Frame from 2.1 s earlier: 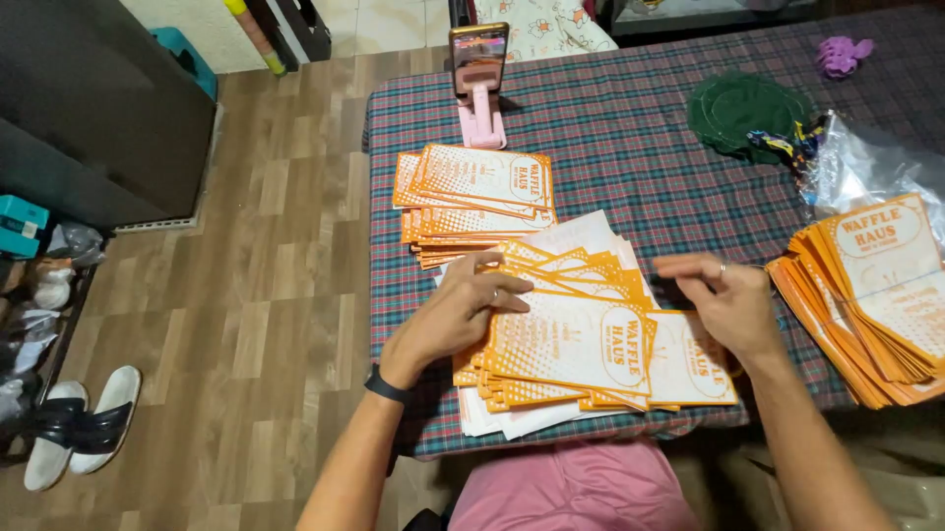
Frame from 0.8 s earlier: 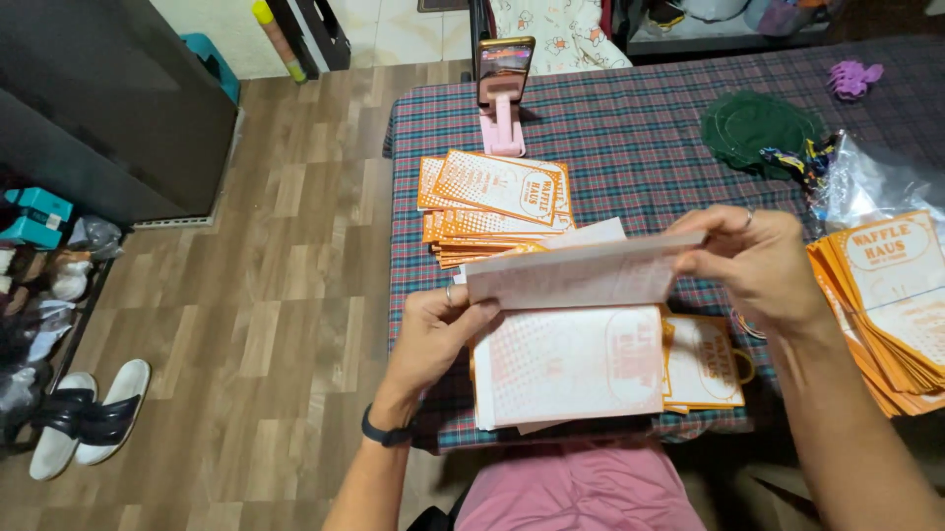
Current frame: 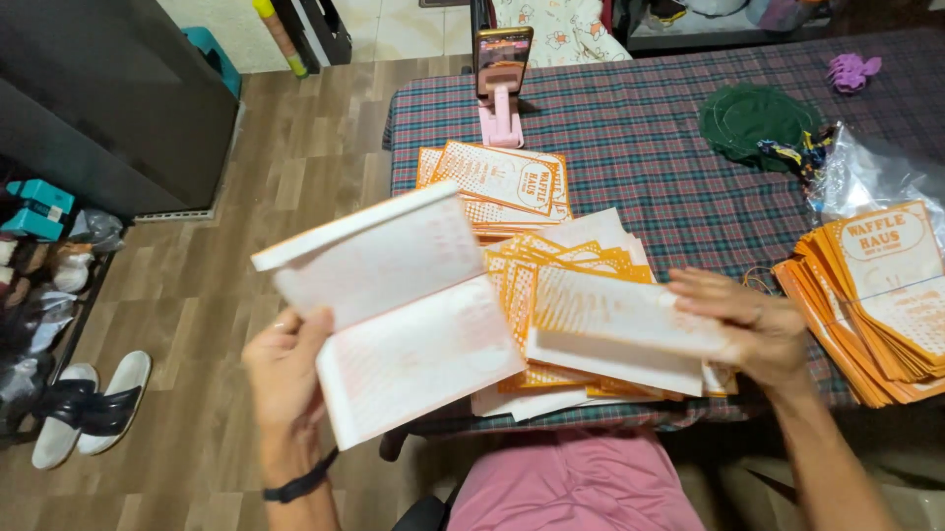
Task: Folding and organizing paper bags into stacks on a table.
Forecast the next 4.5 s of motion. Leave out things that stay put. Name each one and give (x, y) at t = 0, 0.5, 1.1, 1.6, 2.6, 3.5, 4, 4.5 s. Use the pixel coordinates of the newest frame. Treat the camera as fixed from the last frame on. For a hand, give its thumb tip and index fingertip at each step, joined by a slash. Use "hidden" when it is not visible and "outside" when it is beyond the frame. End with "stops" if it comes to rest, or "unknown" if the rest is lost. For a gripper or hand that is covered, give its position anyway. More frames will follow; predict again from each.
thick stack of orange Waffle Haus paper bags: (569, 288) (569, 288) (569, 288) (569, 288) (569, 288) (569, 288) (569, 288) (573, 319)
thin bunch of Waffle Haus paper bags: (396, 310) (554, 351) (396, 343) (554, 359) (518, 366) (447, 277) (598, 322) (582, 329)
left hand: (327, 311)/(333, 309) (476, 329)/(483, 328) (322, 336)/(327, 329) (473, 337)/(481, 332) (436, 344)/(441, 339) (364, 294)/(352, 298) (519, 293)/(547, 301) (641, 434)/(641, 432)
right hand: (695, 331)/(686, 303) (627, 326)/(640, 313) (670, 334)/(655, 322) (625, 327)/(634, 311) (642, 346)/(627, 308) (651, 335)/(637, 326) (715, 314)/(699, 298) (582, 312)/(571, 245)

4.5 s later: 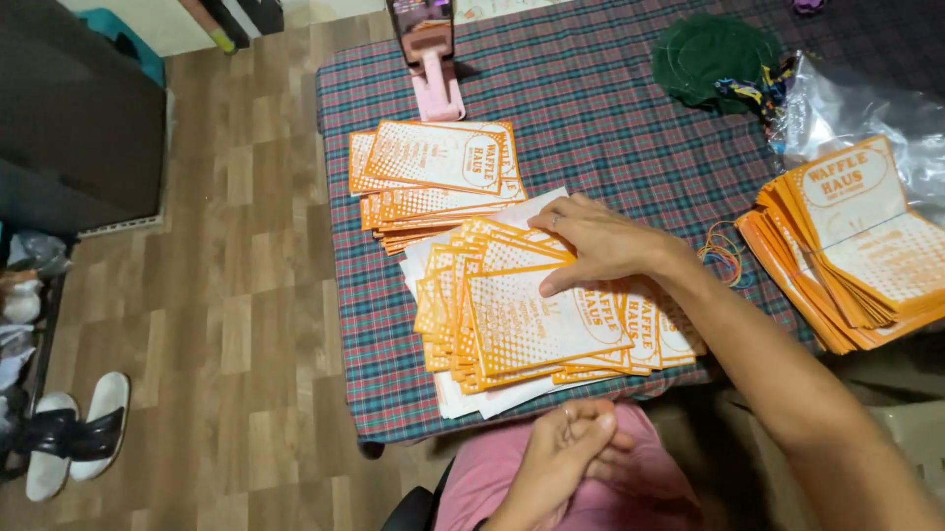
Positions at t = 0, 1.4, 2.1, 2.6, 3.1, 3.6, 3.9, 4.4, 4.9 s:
thick stack of orange Waffle Haus paper bags: (534, 307) (513, 301) (540, 231) (553, 171) (547, 220) (584, 182) (550, 223) (581, 224) (602, 218)
left hand: (613, 419)/(614, 414) (570, 367)/(537, 417) (536, 268)/(476, 232) (552, 260)/(432, 162) (529, 268)/(447, 177) (559, 242)/(467, 147) (545, 287)/(482, 205) (552, 313)/(509, 202) (480, 318)/(478, 314)
right hand: (544, 297)/(528, 223) (599, 283)/(580, 224) (563, 265)/(586, 209) (582, 234)/(591, 201) (566, 273)/(584, 193) (567, 226)/(596, 179) (548, 289)/(565, 233) (594, 249)/(626, 212) (584, 261)/(654, 207)

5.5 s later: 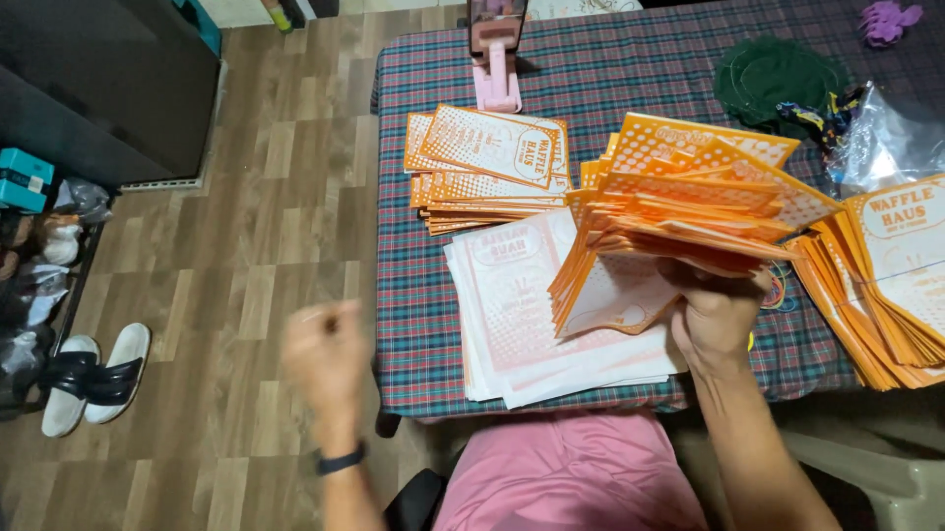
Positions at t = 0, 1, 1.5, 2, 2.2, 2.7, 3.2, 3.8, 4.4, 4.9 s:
thick stack of orange Waffle Haus paper bags: (679, 214) (636, 269) (585, 244) (578, 257) (600, 254) (601, 239) (584, 261) (607, 305) (597, 315) (600, 328)
left hand: (348, 305)/(346, 317) (599, 311)/(534, 183) (584, 307)/(513, 206) (585, 322)/(526, 206) (586, 315)/(521, 206) (575, 274)/(524, 207) (572, 357)/(465, 196) (556, 355)/(506, 244) (552, 388)/(500, 244) (564, 388)/(505, 248)
right hand: (640, 269)/(713, 220) (694, 229)/(692, 196) (572, 401)/(655, 179) (538, 370)/(619, 154) (580, 356)/(663, 145) (758, 373)/(678, 181) (637, 301)/(650, 290) (657, 377)/(686, 239) (624, 376)/(680, 239) (513, 429)/(535, 244)

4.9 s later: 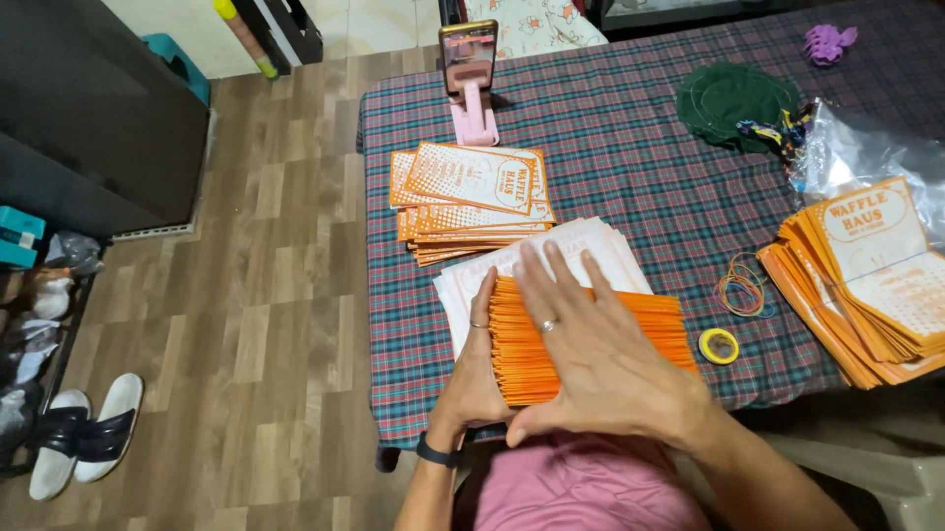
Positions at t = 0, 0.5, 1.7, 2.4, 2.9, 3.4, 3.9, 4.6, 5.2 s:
thick stack of orange Waffle Haus paper bags: (583, 342) (557, 328) (587, 303) (570, 327) (584, 297) (587, 333) (551, 294) (606, 307) (609, 301)
left hand: (552, 404)/(488, 271) (562, 362)/(524, 287) (598, 363)/(486, 245) (589, 372)/(520, 261) (588, 343)/(538, 269) (562, 329)/(537, 289) (510, 329)/(503, 347) (609, 361)/(570, 323) (599, 348)/(571, 308)
right hand: (508, 449)/(514, 266) (564, 370)/(551, 261) (638, 489)/(698, 187) (569, 451)/(527, 230) (660, 339)/(674, 307) (603, 337)/(642, 248) (619, 333)/(606, 315) (616, 333)/(626, 275) (613, 327)/(626, 275)

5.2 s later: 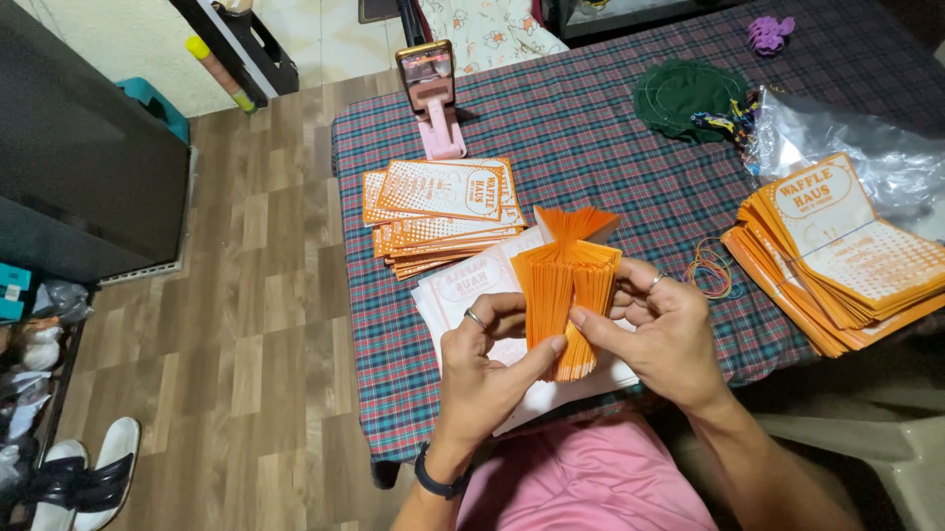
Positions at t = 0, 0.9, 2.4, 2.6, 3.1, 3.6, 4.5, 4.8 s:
thick stack of orange Waffle Haus paper bags: (569, 295) (551, 269) (517, 336) (525, 331) (568, 309) (546, 306) (542, 301) (527, 307)
left hand: (561, 341)/(533, 305) (560, 327)/(535, 309) (489, 320)/(476, 299) (476, 317)/(474, 303) (413, 284)/(460, 305) (503, 346)/(468, 274) (495, 323)/(471, 285) (470, 330)/(446, 303)
right hand: (576, 319)/(584, 270) (570, 299)/(603, 320) (582, 407)/(547, 397) (584, 425)/(565, 366) (617, 331)/(632, 297) (563, 340)/(595, 250) (568, 327)/(601, 264) (607, 322)/(603, 301)

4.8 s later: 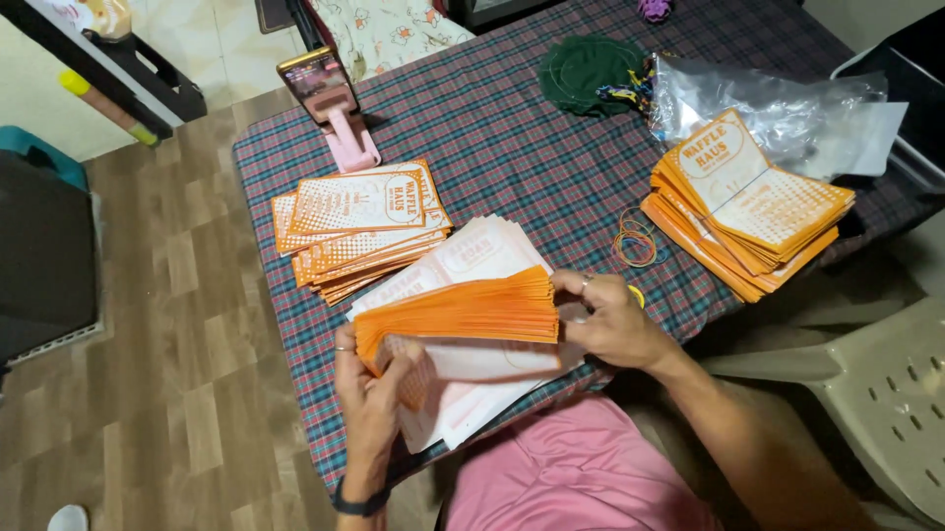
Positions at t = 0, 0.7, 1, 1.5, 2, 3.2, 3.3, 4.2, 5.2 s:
thick stack of orange Waffle Haus paper bags: (461, 317) (540, 376) (501, 355) (439, 327) (462, 317) (474, 321) (479, 316) (491, 322) (525, 355)
orange rubber band: hidden hidden hidden hidden hidden (636, 227) (648, 207) (582, 294) hidden
left hand: (407, 351)/(377, 329) (524, 408)/(512, 316) (474, 364)/(464, 355) (415, 351)/(400, 347) (419, 359)/(421, 361) (429, 354)/(437, 342) (435, 352)/(440, 344) (468, 351)/(446, 296) (495, 382)/(487, 405)
right hand: (542, 317)/(535, 297) (576, 371)/(566, 338) (598, 226)/(582, 211) (660, 232)/(653, 231) (636, 217)/(635, 227) (639, 208)/(635, 215) (645, 194)/(647, 195) (564, 359)/(572, 287) (531, 357)/(488, 304)

